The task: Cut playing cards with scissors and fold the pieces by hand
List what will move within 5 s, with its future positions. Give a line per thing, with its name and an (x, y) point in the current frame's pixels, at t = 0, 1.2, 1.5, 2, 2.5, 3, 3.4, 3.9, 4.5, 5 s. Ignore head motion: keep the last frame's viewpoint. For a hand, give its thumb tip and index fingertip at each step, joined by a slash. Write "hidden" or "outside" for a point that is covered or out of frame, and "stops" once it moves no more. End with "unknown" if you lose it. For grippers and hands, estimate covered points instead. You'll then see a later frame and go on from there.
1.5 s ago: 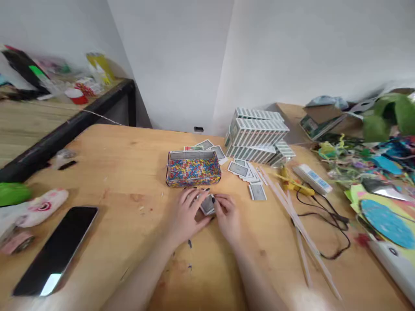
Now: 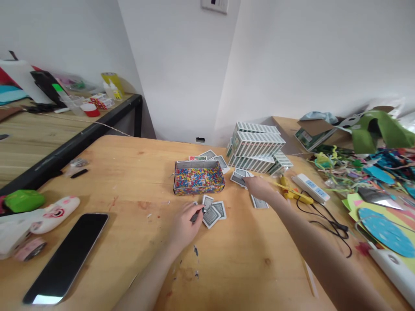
joker playing card: hidden hidden hidden (229, 202) (214, 216) (212, 221) (207, 212) (209, 213) stops
left hand: (200, 212)/(205, 209) (202, 213)/(202, 217) (202, 213)/(202, 218) (199, 211)/(199, 217) (212, 235)/(210, 202) (217, 242)/(212, 203) (209, 216)/(202, 206) (206, 215)/(206, 207) (209, 220)/(209, 206) (206, 213)/(209, 210)
right hand: (249, 185)/(246, 186) (242, 187)/(237, 187) (244, 185)/(239, 182) (231, 203)/(229, 201) (218, 219)/(218, 211) (214, 224)/(211, 220) (213, 221)/(210, 210) (215, 218)/(213, 211) (219, 213)/(217, 212) (219, 215)/(218, 216)

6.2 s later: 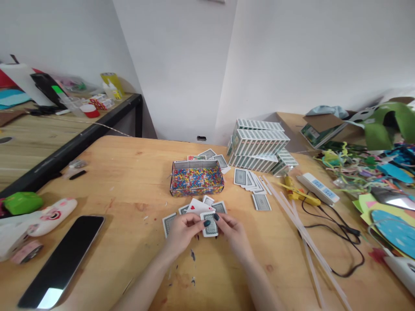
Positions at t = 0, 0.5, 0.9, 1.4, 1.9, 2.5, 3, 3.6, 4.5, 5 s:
joker playing card: (209, 225) (212, 226) (211, 226) (211, 226) (211, 226) (212, 235) (209, 236) (208, 237) (205, 235) (206, 232)
left hand: (209, 223)/(203, 231) (209, 224)/(208, 236) (208, 221)/(206, 232) (207, 221)/(201, 236) (207, 222)/(200, 237) (207, 228)/(201, 242) (204, 228)/(197, 240) (204, 229)/(198, 239) (204, 225)/(198, 235) (201, 222)/(194, 232)
right hand: (216, 217)/(209, 217) (215, 219)/(209, 219) (214, 218)/(209, 218) (214, 218)/(210, 218) (214, 218)/(210, 221) (214, 217)/(213, 231) (212, 221)/(210, 238) (212, 222)/(201, 243) (209, 224)/(197, 253) (210, 223)/(202, 246)

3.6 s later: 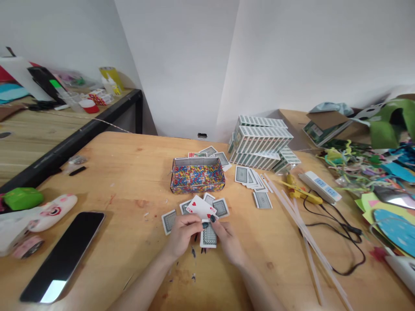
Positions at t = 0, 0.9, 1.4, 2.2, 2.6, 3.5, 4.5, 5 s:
joker playing card: (209, 234) (206, 233) (206, 229) (208, 224) (207, 221) (208, 217) (207, 220) (207, 222)
left hand: (205, 226)/(198, 237) (204, 222)/(199, 233) (202, 219)/(195, 229) (202, 217)/(197, 228) (201, 214)/(196, 225) (201, 218)/(199, 227) (203, 219)/(206, 221) (203, 222)/(205, 224)
right hand: (213, 220)/(202, 241) (210, 222)/(198, 251) (210, 221)/(203, 244) (211, 220)/(205, 238) (212, 219)/(201, 240) (213, 215)/(210, 232) (212, 222)/(205, 219) (211, 226)/(202, 225)

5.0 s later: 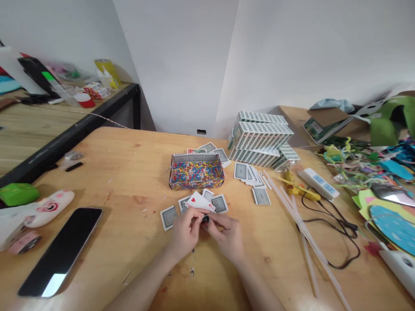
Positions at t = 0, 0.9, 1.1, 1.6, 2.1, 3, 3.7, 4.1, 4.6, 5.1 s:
joker playing card: (205, 218) (208, 214) (209, 213) (210, 214) (210, 212) (212, 212) (216, 213) (215, 212) (215, 212) (207, 220)
left hand: (201, 218)/(204, 220) (202, 215)/(205, 213) (204, 217)/(210, 214) (204, 220)/(212, 217) (203, 220)/(209, 219) (202, 222)/(212, 217) (202, 223)/(213, 217) (201, 222)/(212, 216) (201, 225)/(212, 219) (204, 212)/(205, 219)
right hand: (209, 222)/(200, 221) (213, 215)/(208, 214) (215, 216)/(208, 213) (218, 216)/(209, 214) (219, 216)/(211, 215) (222, 215)/(213, 213) (222, 213)/(217, 214) (222, 213)/(216, 213) (229, 213)/(220, 209) (213, 215)/(212, 219)

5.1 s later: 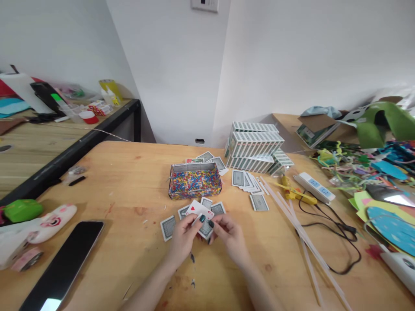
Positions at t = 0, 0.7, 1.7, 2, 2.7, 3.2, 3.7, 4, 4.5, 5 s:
joker playing card: (206, 228) (206, 220) (205, 222) (223, 207) (217, 203) stops
two of hearts playing card: (198, 210) (198, 210) (198, 210) (199, 214) (201, 216) (199, 217) (195, 219) (191, 221) (202, 225) (208, 221)
left hand: (203, 220)/(204, 227) (201, 220)/(202, 228) (198, 221)/(199, 223) (195, 217)/(190, 200) (197, 219)/(197, 210) (196, 220)/(194, 209) (205, 229)/(194, 214) (199, 231)/(193, 215) (204, 234)/(210, 218) (204, 225)/(203, 215)
right hand: (211, 223)/(211, 227) (214, 219)/(213, 225) (211, 222)/(210, 227) (229, 208)/(227, 209) (218, 219)/(215, 215) (213, 221)/(211, 222) (208, 234)/(202, 238) (202, 241)/(201, 228) (202, 240)/(199, 234) (206, 229)/(206, 223)

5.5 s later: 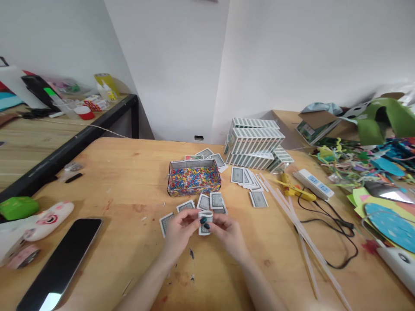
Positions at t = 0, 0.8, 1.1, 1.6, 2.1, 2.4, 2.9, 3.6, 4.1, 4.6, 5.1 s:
two of hearts playing card: (206, 219) (206, 223) (206, 223) (206, 223) (206, 224) (206, 224) (207, 221) (207, 222) (208, 226) (210, 228) (212, 228)
left hand: (202, 219)/(201, 213) (202, 219)/(202, 216) (201, 220)/(201, 216) (202, 220)/(201, 218) (201, 220)/(201, 218) (201, 221)/(200, 218) (202, 217)/(201, 216) (203, 221)/(201, 229) (204, 225)/(202, 233) stops
right hand: (207, 225)/(203, 223) (207, 224)/(210, 229) (206, 224)/(208, 228) (205, 225)/(208, 227) (206, 225)/(209, 228) (207, 225)/(209, 228) (206, 225)/(207, 225) (207, 223)/(207, 223) (209, 220)/(209, 225) (211, 219)/(211, 225) (211, 220)/(214, 226)

